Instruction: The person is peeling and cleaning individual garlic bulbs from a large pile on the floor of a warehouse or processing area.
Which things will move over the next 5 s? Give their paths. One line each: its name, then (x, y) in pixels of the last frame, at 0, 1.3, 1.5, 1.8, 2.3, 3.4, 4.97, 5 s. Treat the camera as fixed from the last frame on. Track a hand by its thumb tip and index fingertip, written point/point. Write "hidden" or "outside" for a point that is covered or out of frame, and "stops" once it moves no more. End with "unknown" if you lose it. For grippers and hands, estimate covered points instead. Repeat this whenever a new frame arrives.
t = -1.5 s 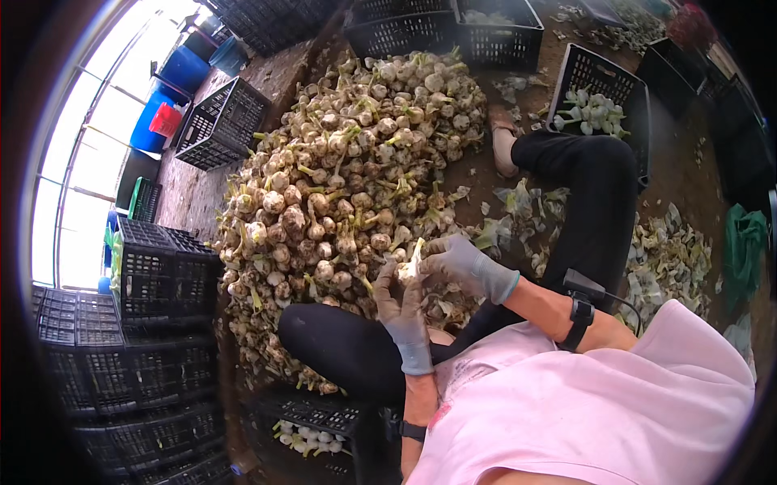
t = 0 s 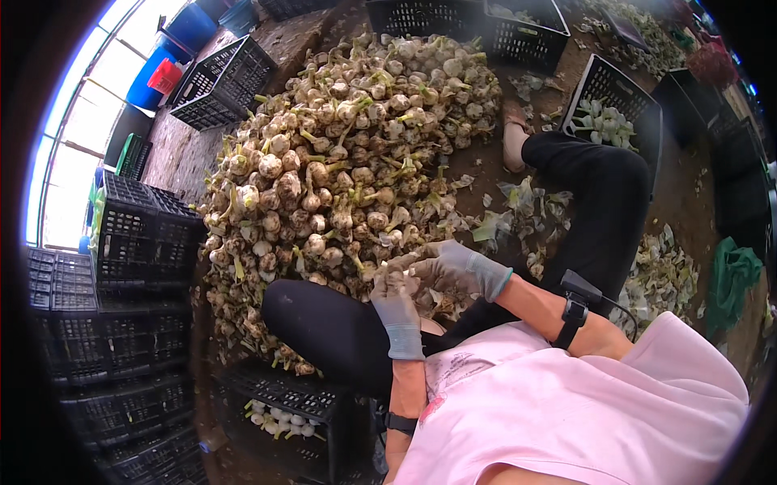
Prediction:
garlic bulb with stem: (404, 279) (389, 283) (395, 285) (394, 283) (398, 276) hidden hidden hidden
left hand: (394, 267)/(402, 262) (361, 273)/(373, 266) (372, 273)/(384, 271) (369, 272)/(382, 267) (388, 268)/(400, 264) (388, 262)/(398, 259) (407, 261)/(413, 249) (408, 261)/(413, 249)
right hand: (413, 265)/(408, 263) (449, 275)/(447, 261) (405, 271)/(404, 269) (416, 264)/(408, 264) (418, 269)/(411, 258) (413, 189)/(416, 181) (427, 238)/(425, 241) (425, 240)/(424, 243)

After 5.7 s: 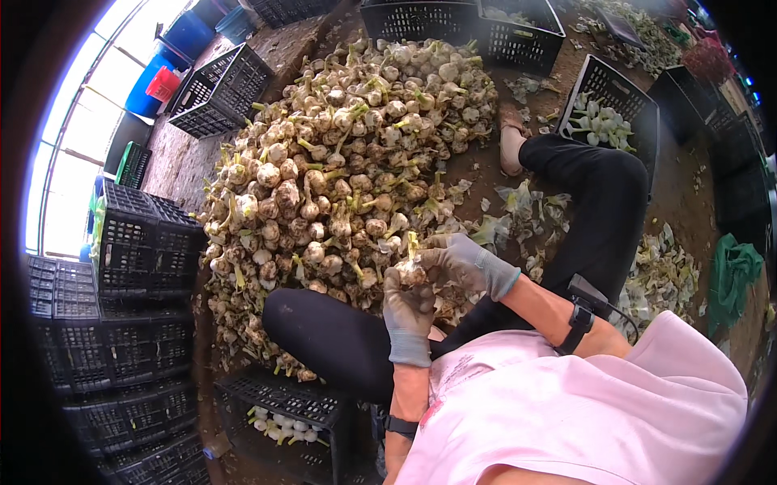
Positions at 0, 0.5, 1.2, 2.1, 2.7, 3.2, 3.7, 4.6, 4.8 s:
left hand: (388, 267)/(411, 265) (389, 269)/(399, 263) (398, 265)/(429, 266) (412, 269)/(421, 255) (387, 276)/(390, 259) (432, 280)/(405, 258) (406, 274)/(398, 255) (392, 269)/(405, 261) (386, 269)/(404, 256)
right hand: (420, 252)/(423, 256) (425, 259)/(420, 257) (436, 265)/(428, 262) (438, 246)/(427, 245) (448, 251)/(446, 241) (418, 260)/(417, 256) (426, 255)/(421, 256) stops

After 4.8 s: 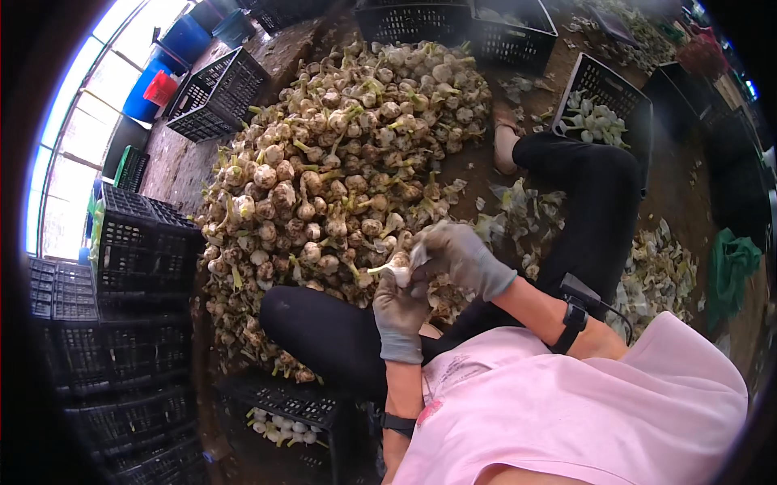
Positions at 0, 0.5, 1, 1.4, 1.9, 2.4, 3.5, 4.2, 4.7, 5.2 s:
garlic bulb with stem: (402, 269) (403, 275) (405, 272) (413, 281) (408, 277) (411, 264) (407, 280) (414, 275) (390, 271) (396, 281)
left hand: (382, 265)/(399, 252) (412, 273)/(392, 247) (409, 273)/(396, 252) (424, 282)/(410, 255) (412, 282)/(397, 255) (401, 273)/(401, 247) (392, 266)/(392, 261) (420, 267)/(418, 265) (369, 272)/(381, 258) (375, 268)/(387, 257)
right hand: (421, 245)/(419, 248) (414, 262)/(412, 255) (424, 253)/(420, 257) (426, 262)/(420, 256) (427, 252)/(421, 243) (436, 229)/(423, 233) (413, 261)/(414, 262) (425, 267)/(420, 252) (448, 260)/(430, 236) (416, 262)/(407, 251)

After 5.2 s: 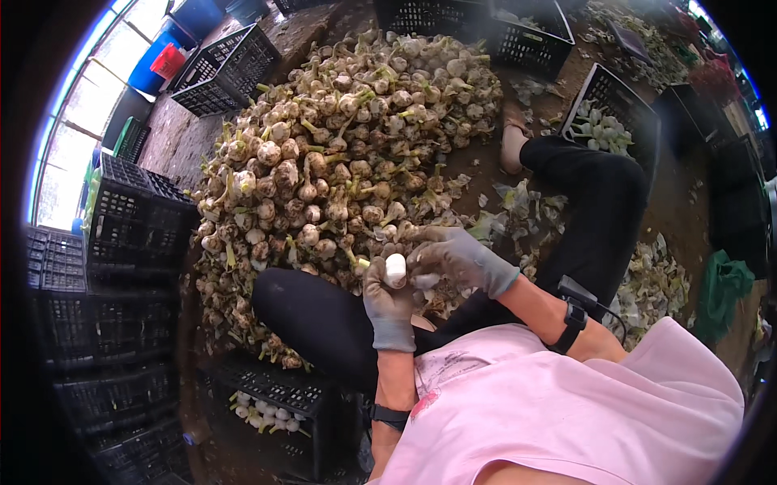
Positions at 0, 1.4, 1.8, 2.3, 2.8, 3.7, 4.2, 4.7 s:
garlic bulb with stem: (396, 270) (388, 275) (386, 265) (404, 270) (392, 256) (419, 264) (349, 260) hidden
left hand: (376, 255)/(388, 245) (367, 262)/(381, 252) (368, 260)/(378, 249) (388, 254)/(403, 245) (369, 251)/(395, 246) (404, 248)/(417, 262) (309, 263)/(333, 243) (223, 297)/(235, 276)
right hand: (418, 252)/(409, 241) (427, 257)/(418, 241) (446, 239)/(448, 239) (389, 235)/(384, 226) (419, 235)/(415, 229) (425, 230)/(415, 243) (373, 191)/(374, 202) (398, 158)/(395, 156)

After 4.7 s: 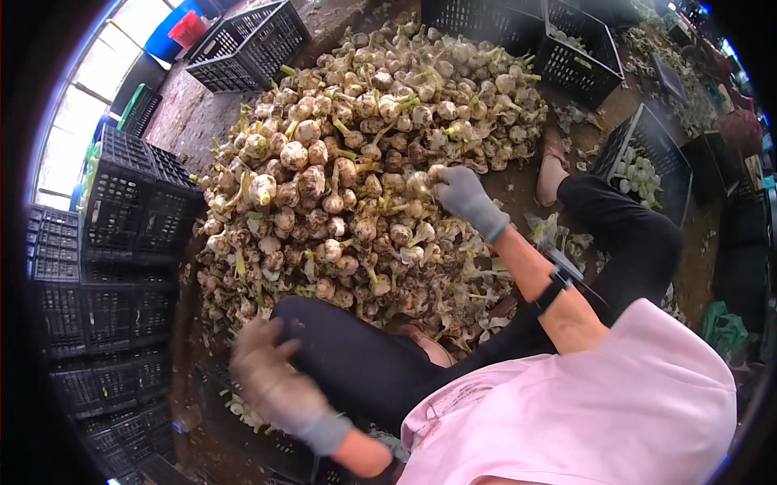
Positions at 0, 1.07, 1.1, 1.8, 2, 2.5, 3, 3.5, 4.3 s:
garlic bulb with stem: (421, 186) (475, 315) (472, 317) (466, 312) (454, 312) (446, 313) (456, 307) (431, 315) (420, 301)
left hand: (247, 354)/(255, 320) (489, 330)/(464, 287) (485, 335)/(458, 289) (467, 319)/(459, 287) (460, 315)/(450, 290) (429, 309)/(444, 302) (429, 303)/(436, 296) (434, 305)/(437, 297) (408, 295)/(417, 294)
right hand: (438, 184)/(434, 180) (491, 293)/(485, 289) (488, 296)/(480, 289) (477, 300)/(467, 291) (474, 302)/(470, 298) (480, 303)/(467, 289) (475, 292)/(464, 286) (476, 287)/(467, 275) (481, 277)/(468, 255)

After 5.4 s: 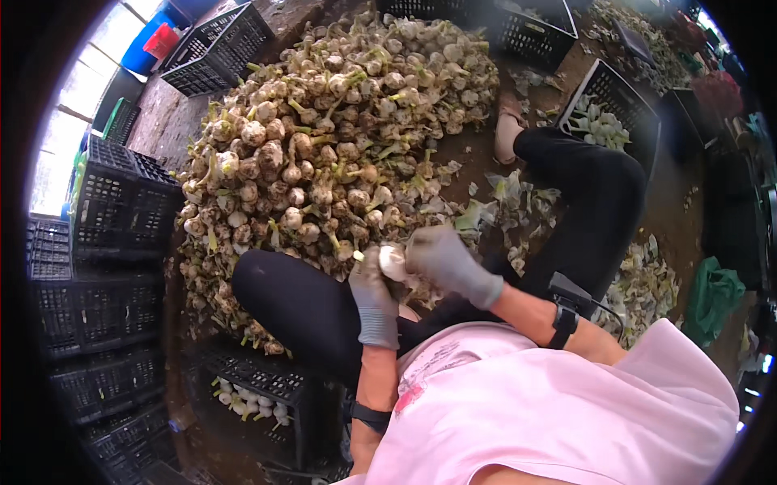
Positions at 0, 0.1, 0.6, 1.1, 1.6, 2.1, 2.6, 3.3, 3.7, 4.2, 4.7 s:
garlic bulb with stem: (393, 261) (395, 259) (393, 261) (398, 259) (406, 266) (377, 267) (382, 271) (378, 267) (391, 268) (381, 269) (374, 270)
left hand: (375, 245)/(387, 245) (375, 243)/(388, 243) (379, 247)/(380, 249) (388, 244)/(388, 248) (376, 244)/(390, 248) (343, 248)/(360, 251) (357, 252)/(379, 245) (353, 242)/(370, 242) (363, 249)/(383, 251) (352, 247)/(367, 250) (344, 246)/(363, 245)
right hand: (414, 257)/(415, 257) (420, 249)/(413, 249) (404, 253)/(403, 230) (424, 206)/(412, 218) (403, 214)/(392, 219) (404, 257)/(396, 238) (396, 261)/(390, 251) (404, 250)/(393, 245) (404, 266)/(395, 249) (404, 276)/(401, 251) (396, 246)/(395, 248)

